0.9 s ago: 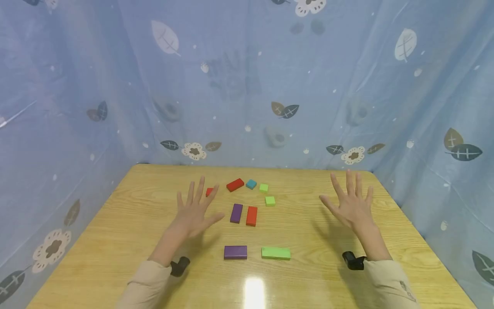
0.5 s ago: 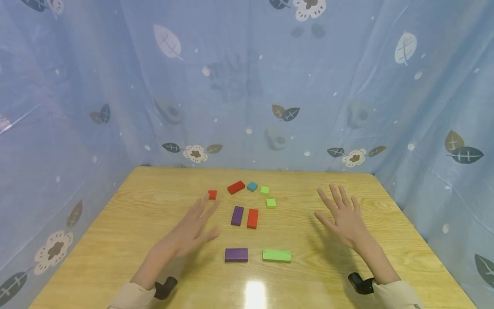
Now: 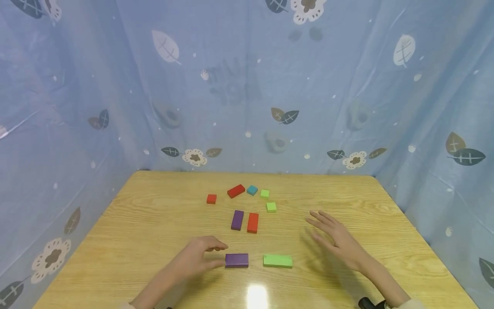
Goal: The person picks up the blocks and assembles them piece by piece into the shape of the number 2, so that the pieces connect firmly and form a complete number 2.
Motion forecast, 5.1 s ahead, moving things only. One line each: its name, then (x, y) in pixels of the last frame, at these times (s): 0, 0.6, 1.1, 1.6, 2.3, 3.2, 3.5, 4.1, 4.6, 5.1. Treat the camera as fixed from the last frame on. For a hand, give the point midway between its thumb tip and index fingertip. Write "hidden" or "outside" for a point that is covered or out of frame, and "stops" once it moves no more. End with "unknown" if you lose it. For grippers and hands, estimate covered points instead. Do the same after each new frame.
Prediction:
purple rectangular block: (237, 260) (237, 260) (238, 262) (241, 268) (249, 280) (254, 282) stops
long lime green block: (278, 261) (278, 261) (278, 261) (278, 261) (278, 261) (278, 261) (278, 261) (286, 253) (299, 268) (291, 277)
left hand: (227, 257) (238, 263) (239, 265) (243, 272) (251, 284) (255, 288) stops
right hand: (312, 228) (309, 237) (312, 241) (314, 244) (317, 246) (306, 244) (282, 255) (284, 257) (296, 271) (287, 282)

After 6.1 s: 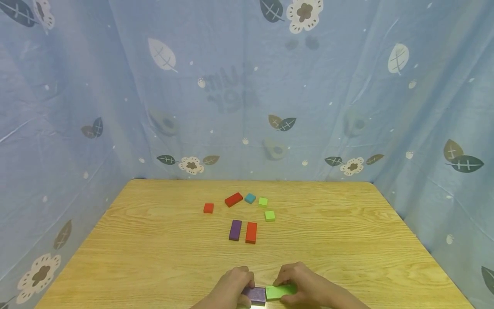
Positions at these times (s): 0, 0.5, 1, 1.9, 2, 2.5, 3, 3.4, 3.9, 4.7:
right hand: (278, 298) (276, 300) (268, 302) (264, 301) stops

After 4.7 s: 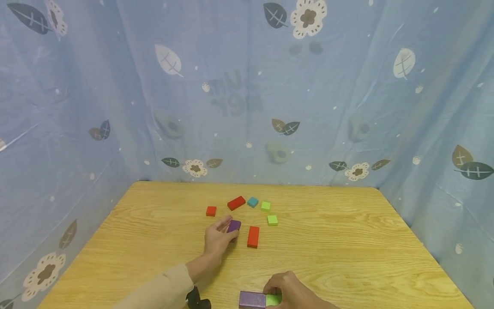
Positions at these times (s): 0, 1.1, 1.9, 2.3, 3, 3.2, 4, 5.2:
purple rectangular block: (232, 229) (255, 263) (258, 273) (259, 274) (256, 277) stops
left hand: (235, 225) (260, 261) (265, 272) (263, 269) (259, 273) (258, 274) (252, 286) (252, 296)

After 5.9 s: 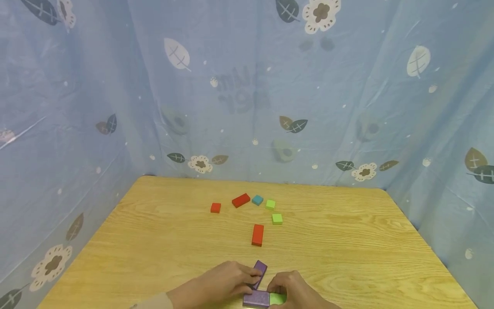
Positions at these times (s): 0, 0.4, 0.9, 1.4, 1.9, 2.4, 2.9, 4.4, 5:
red rectangular block: (258, 235) (258, 235) (258, 235) (258, 235) (258, 235) (256, 232) (269, 232) (268, 252) (267, 252)
right hand: (267, 304) (267, 304) (267, 300) (272, 233) (260, 230) (258, 232) (273, 233) (268, 251) (267, 251)

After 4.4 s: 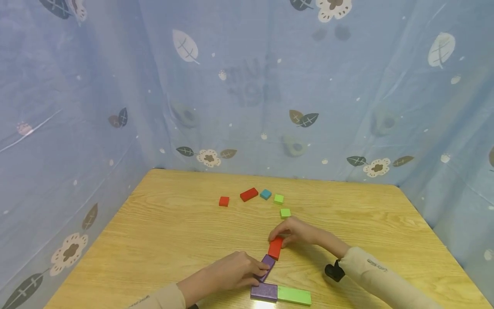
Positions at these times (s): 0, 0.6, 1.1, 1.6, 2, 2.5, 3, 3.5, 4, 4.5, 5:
small lime green square block: (286, 213) (286, 213) (286, 213) (286, 213) (286, 213) (282, 214) (285, 210) (285, 209) (284, 208) (278, 214) (272, 224)
right hand: (276, 246) (275, 246) (274, 242) (293, 203) (289, 211) (285, 216) (288, 212) (288, 211) (287, 210) (281, 215) (276, 225)

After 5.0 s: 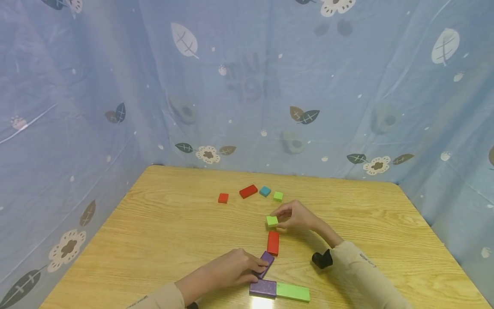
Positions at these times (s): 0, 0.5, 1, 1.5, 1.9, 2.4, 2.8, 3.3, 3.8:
right hand: (276, 222) (277, 226) (276, 226) (278, 222) (292, 190) (283, 195) (281, 198) (283, 191) (282, 192)

